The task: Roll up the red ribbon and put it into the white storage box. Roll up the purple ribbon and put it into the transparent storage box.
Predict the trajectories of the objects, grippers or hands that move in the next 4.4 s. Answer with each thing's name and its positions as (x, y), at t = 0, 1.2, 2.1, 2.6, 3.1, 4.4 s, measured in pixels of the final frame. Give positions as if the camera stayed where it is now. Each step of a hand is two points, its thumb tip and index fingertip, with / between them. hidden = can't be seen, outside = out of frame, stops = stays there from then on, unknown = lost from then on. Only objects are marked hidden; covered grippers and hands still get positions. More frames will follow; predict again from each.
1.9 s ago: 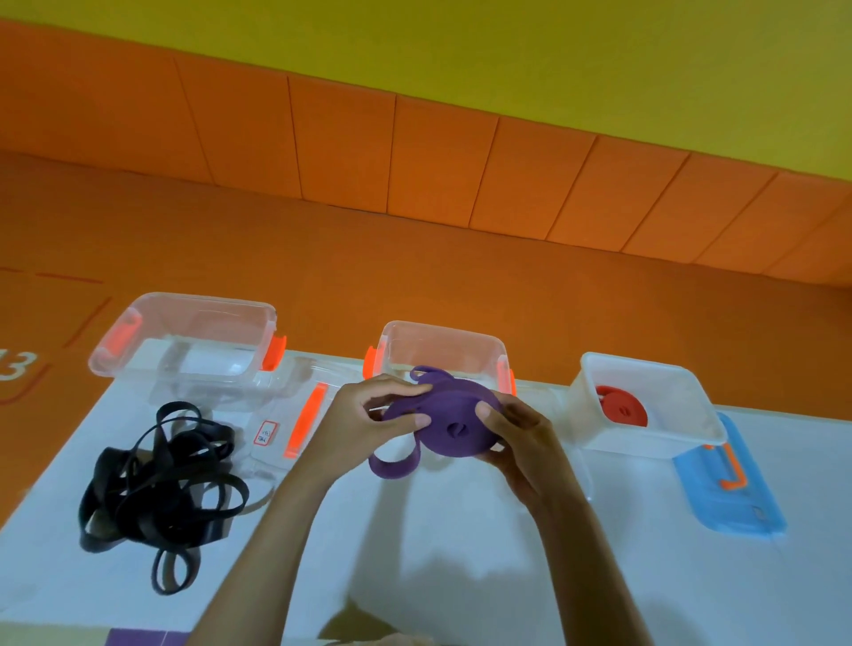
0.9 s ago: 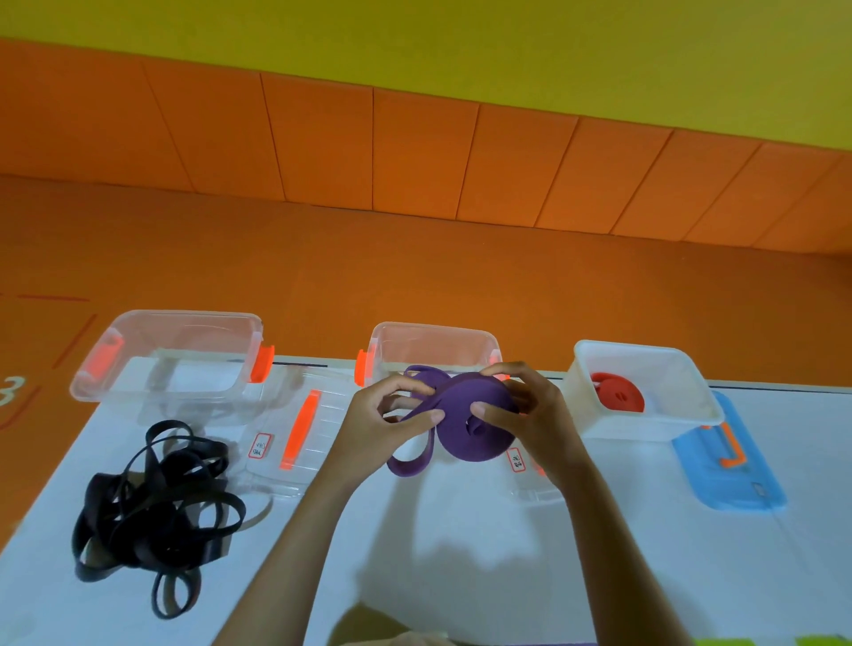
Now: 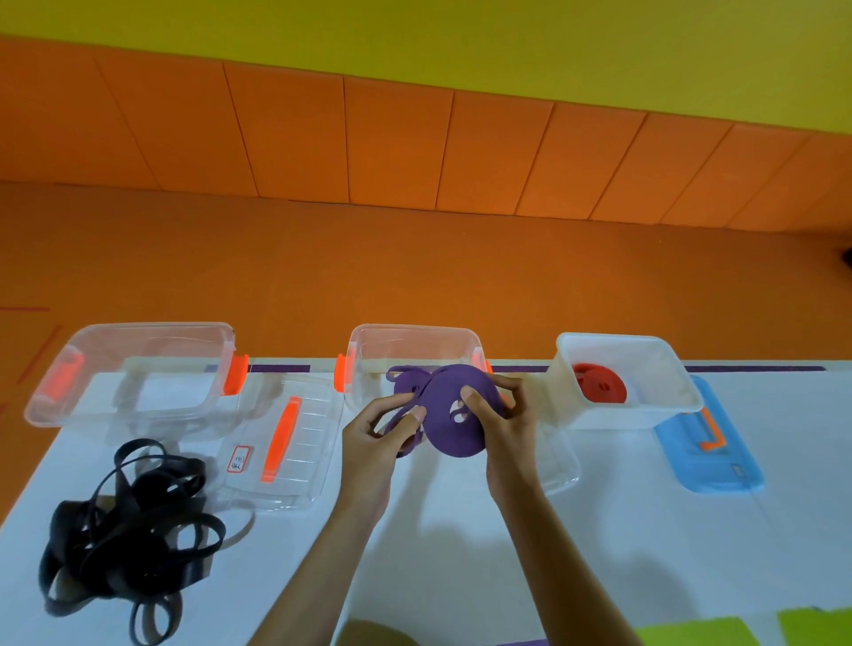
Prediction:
purple ribbon: (455, 409) (418, 380) stops
left hand: (419, 409)/(411, 393) (398, 363)/(389, 359) (405, 369)/(398, 364) (400, 372)/(393, 357) (357, 394)/(358, 384) (70, 534)/(66, 538)
right hand: (462, 391)/(484, 378) (437, 375)/(442, 362) (432, 391)/(442, 380) (435, 382)/(441, 368) (411, 394)/(407, 383) (139, 458)/(154, 455)

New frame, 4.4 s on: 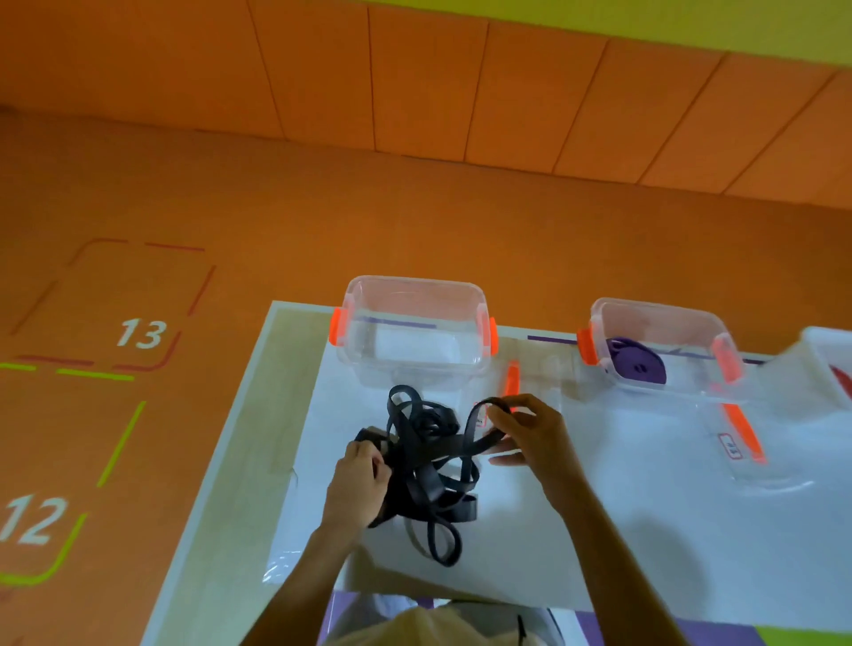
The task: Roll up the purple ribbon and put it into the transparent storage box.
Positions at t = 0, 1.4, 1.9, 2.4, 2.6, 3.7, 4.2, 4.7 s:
black ribbon: (423, 464) (399, 464) (406, 475) (411, 466) stops
left hand: (383, 463)/(381, 466) (369, 467)/(335, 409) (393, 487)/(355, 421) (372, 473)/(376, 456) (375, 460)/(383, 448) (378, 447)/(366, 425) (401, 396)/(402, 392) (392, 409)/(396, 388)
right hand: (490, 410)/(493, 408) (467, 447)/(463, 440) (436, 464)/(432, 456) (452, 446)/(458, 399) (440, 468)/(452, 424) (465, 453)/(466, 447) (466, 468)/(468, 450) (465, 399)/(461, 384)

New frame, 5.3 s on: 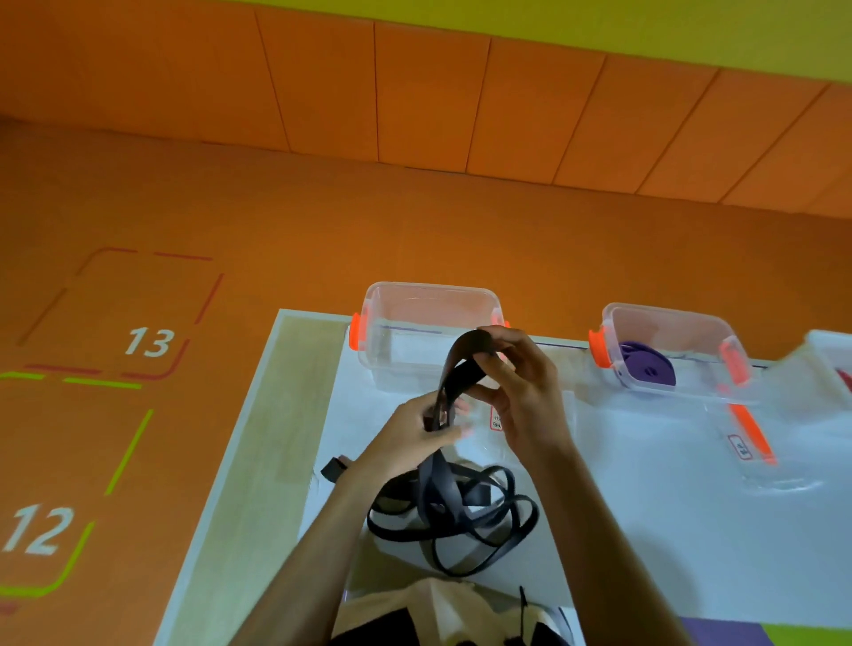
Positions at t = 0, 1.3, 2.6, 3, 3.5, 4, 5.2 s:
black ribbon: (439, 480) (416, 467) (443, 469) (442, 477) (440, 477) (443, 478) (436, 475)
left hand: (471, 425)/(468, 409) (356, 388)/(349, 382) (433, 421)/(421, 431) (463, 425)/(450, 401) (455, 380)/(449, 349) (457, 379)/(448, 355) (457, 377)/(449, 346)
right hand: (476, 357)/(479, 337) (474, 436)/(468, 433) (466, 345)/(445, 342) (463, 366)/(459, 365) (460, 360)/(467, 346) (479, 358)/(490, 345) (472, 360)/(464, 351)

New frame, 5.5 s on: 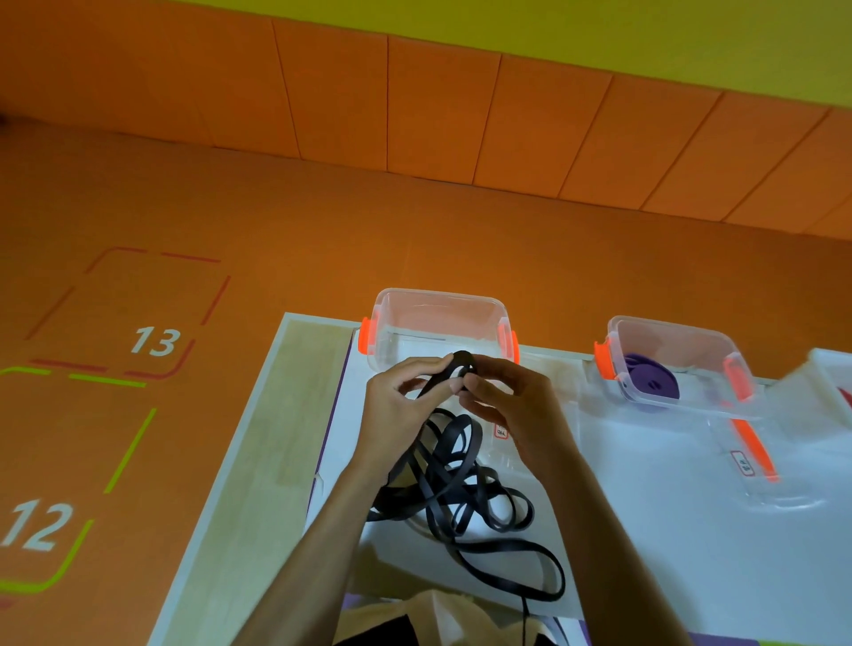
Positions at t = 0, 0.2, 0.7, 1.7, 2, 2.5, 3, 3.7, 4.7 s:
black ribbon: (443, 480) (444, 482) (445, 483) (443, 475) (441, 476) (450, 469) (454, 470) (450, 472) (438, 454)
left hand: (456, 378)/(452, 357) (460, 384)/(457, 363) (463, 382)/(459, 361) (467, 380)/(461, 352) (451, 385)/(460, 357) (462, 349)/(462, 313) (459, 352)/(458, 310) (456, 365)/(458, 329) (452, 314)/(456, 276)
right hand: (468, 374)/(464, 360) (469, 384)/(465, 372) (471, 377)/(470, 363) (477, 379)/(480, 359) (463, 391)/(468, 352) (474, 359)/(481, 330) (475, 350)/(476, 325) (465, 368)/(470, 337) (480, 335)/(480, 298)

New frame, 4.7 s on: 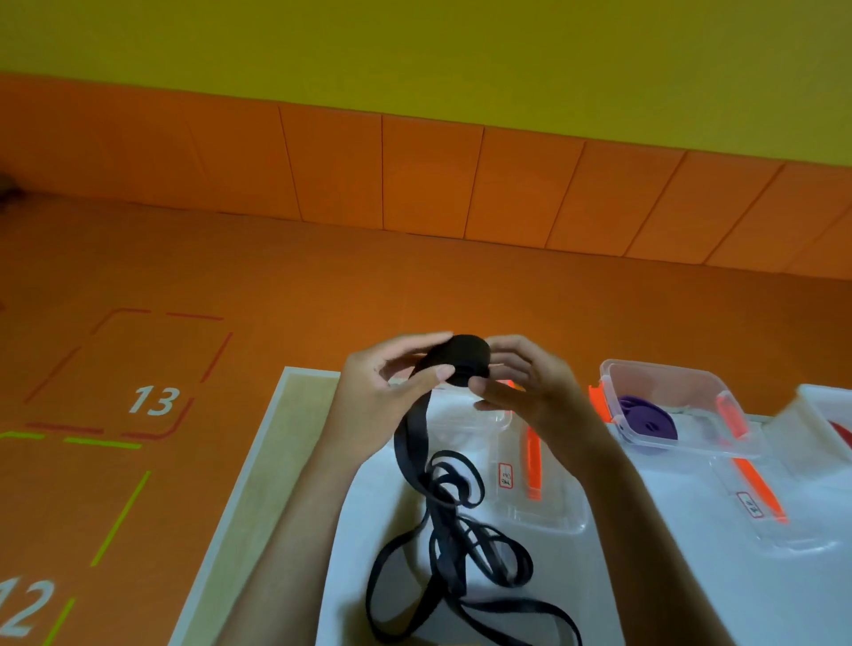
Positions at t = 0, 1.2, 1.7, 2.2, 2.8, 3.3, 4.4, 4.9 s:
left hand: (449, 365)/(452, 331) (457, 377)/(452, 363) (455, 397)/(457, 370) (448, 387)/(444, 354) (457, 369)/(450, 325) (465, 356)/(461, 315) (461, 393)/(463, 371) (461, 361)/(463, 323)
right hand: (475, 383)/(474, 349) (470, 415)/(475, 399) (475, 405)/(470, 378) (468, 396)/(464, 375) (477, 381)/(473, 363) (479, 347)/(483, 337) (481, 402)/(478, 384) (486, 376)/(475, 358)

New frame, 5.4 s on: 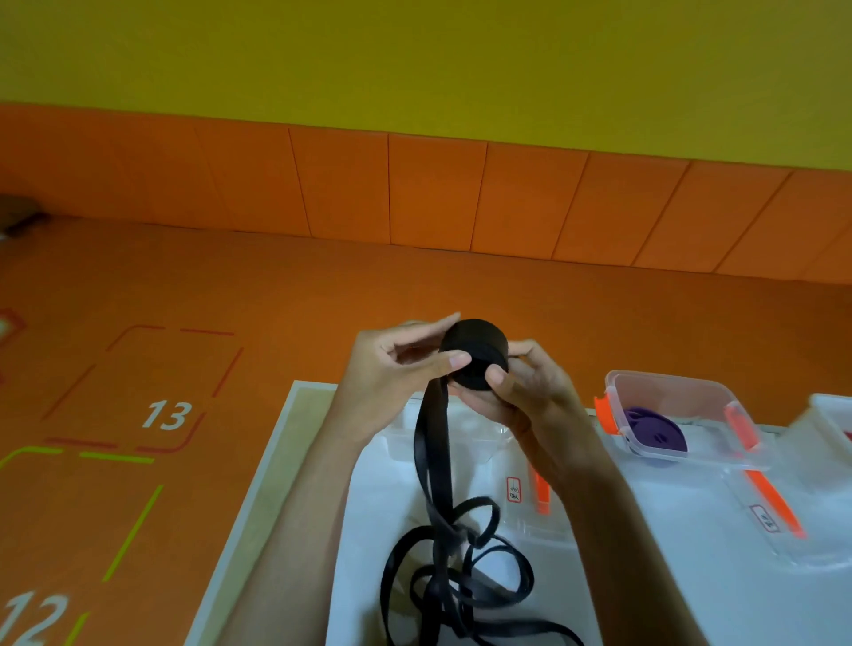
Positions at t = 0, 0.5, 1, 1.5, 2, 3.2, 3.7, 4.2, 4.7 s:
black ribbon: (441, 493) (439, 499) (438, 504) (453, 483) (426, 489) (426, 504) (446, 493) (450, 469) (440, 468)
left hand: (463, 354)/(460, 314) (451, 367)/(449, 335) (454, 388)/(456, 355) (447, 354)/(451, 323) (460, 357)/(458, 334) (442, 418)/(446, 384) (451, 376)/(449, 347) (465, 359)/(465, 331) (473, 385)/(470, 346)
right hand: (487, 373)/(481, 356) (473, 387)/(470, 365) (476, 397)/(472, 377) (490, 362)/(471, 356) (473, 384)/(474, 363) (469, 420)/(472, 378) (497, 372)/(488, 361) (501, 370)/(507, 365) (501, 381)/(494, 364)

